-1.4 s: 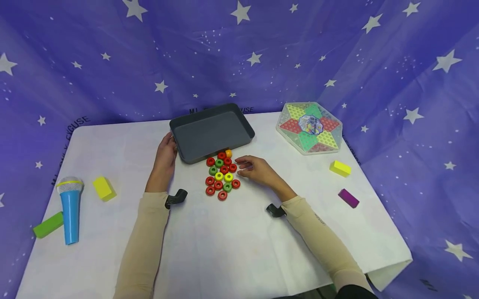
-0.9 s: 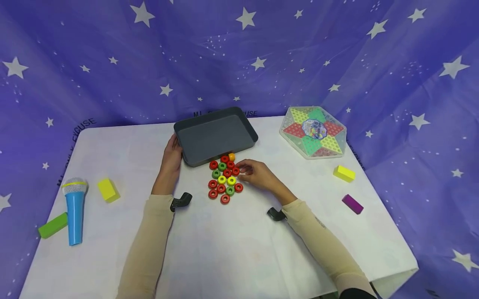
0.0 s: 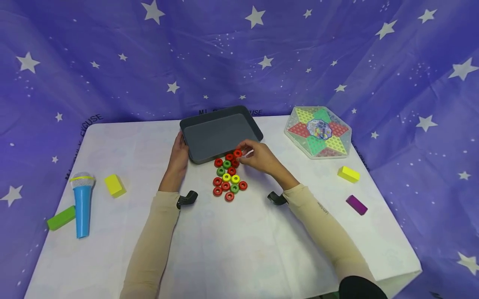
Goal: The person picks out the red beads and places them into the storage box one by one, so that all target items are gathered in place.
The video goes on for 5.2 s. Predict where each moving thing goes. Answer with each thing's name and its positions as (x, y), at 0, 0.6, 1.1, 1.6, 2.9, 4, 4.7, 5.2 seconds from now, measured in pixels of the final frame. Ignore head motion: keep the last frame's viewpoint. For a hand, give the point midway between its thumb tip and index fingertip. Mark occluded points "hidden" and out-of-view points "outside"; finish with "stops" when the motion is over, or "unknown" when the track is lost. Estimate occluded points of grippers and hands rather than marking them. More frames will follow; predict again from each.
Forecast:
red ring bead: (238, 154) (209, 134) (199, 127) (195, 127) stops
right hand: (237, 156) (208, 135) (198, 128) (195, 127) (221, 121) (240, 164) (237, 167) (236, 172)

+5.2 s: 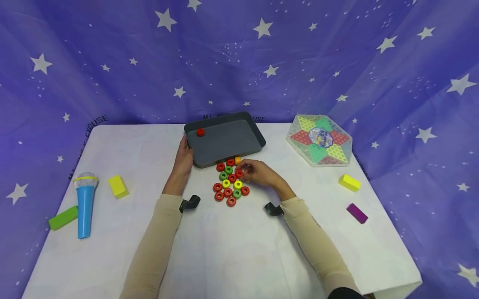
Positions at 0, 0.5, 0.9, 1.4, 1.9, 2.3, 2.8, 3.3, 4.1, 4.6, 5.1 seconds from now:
red ring bead: (239, 173) (238, 164) (229, 144) (220, 131) (213, 129) stops
right hand: (240, 177) (239, 167) (228, 146) (219, 133) (213, 129) (213, 130) (214, 129) (223, 126) (233, 165) (233, 180) (230, 183)

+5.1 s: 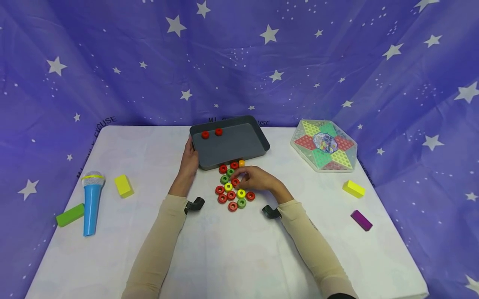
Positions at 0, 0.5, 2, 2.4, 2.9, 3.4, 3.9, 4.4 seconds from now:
red ring bead: (235, 181) (238, 168) (231, 129) stops
right hand: (234, 185) (238, 171) (231, 128) (233, 129) (232, 127) (236, 123) (242, 145) (247, 185)

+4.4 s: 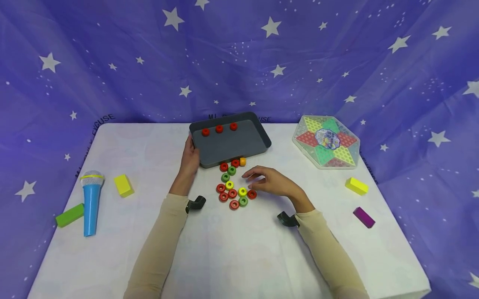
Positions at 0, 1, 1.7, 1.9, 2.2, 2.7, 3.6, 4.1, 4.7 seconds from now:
red ring bead: (252, 194) (251, 196) (255, 186) (254, 172) (252, 149) (246, 129) (243, 126) stops
right hand: (249, 184) (251, 200) (255, 189) (256, 174) (253, 151) (246, 130) (243, 126) (243, 126) (241, 120)

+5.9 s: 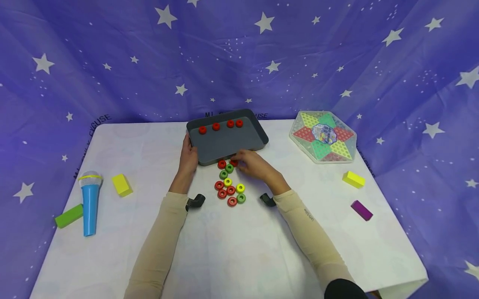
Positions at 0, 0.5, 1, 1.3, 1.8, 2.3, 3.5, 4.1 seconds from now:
red ring bead: (234, 163) (235, 164) (236, 162) (239, 153) (236, 134) (237, 130) stops
right hand: (234, 164) (234, 167) (236, 165) (238, 156) (235, 136) (237, 130) (239, 128) (236, 125)

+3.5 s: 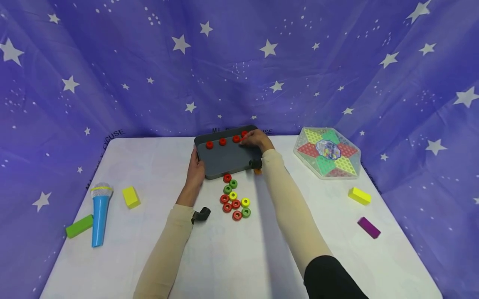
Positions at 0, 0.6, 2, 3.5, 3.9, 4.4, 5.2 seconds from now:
red ring bead: (227, 179) (227, 179) (222, 182) (230, 153) (233, 145) (230, 142) (231, 140)
right hand: (244, 141) (242, 138) (219, 184) (228, 155) (231, 146) (230, 141) (232, 141)

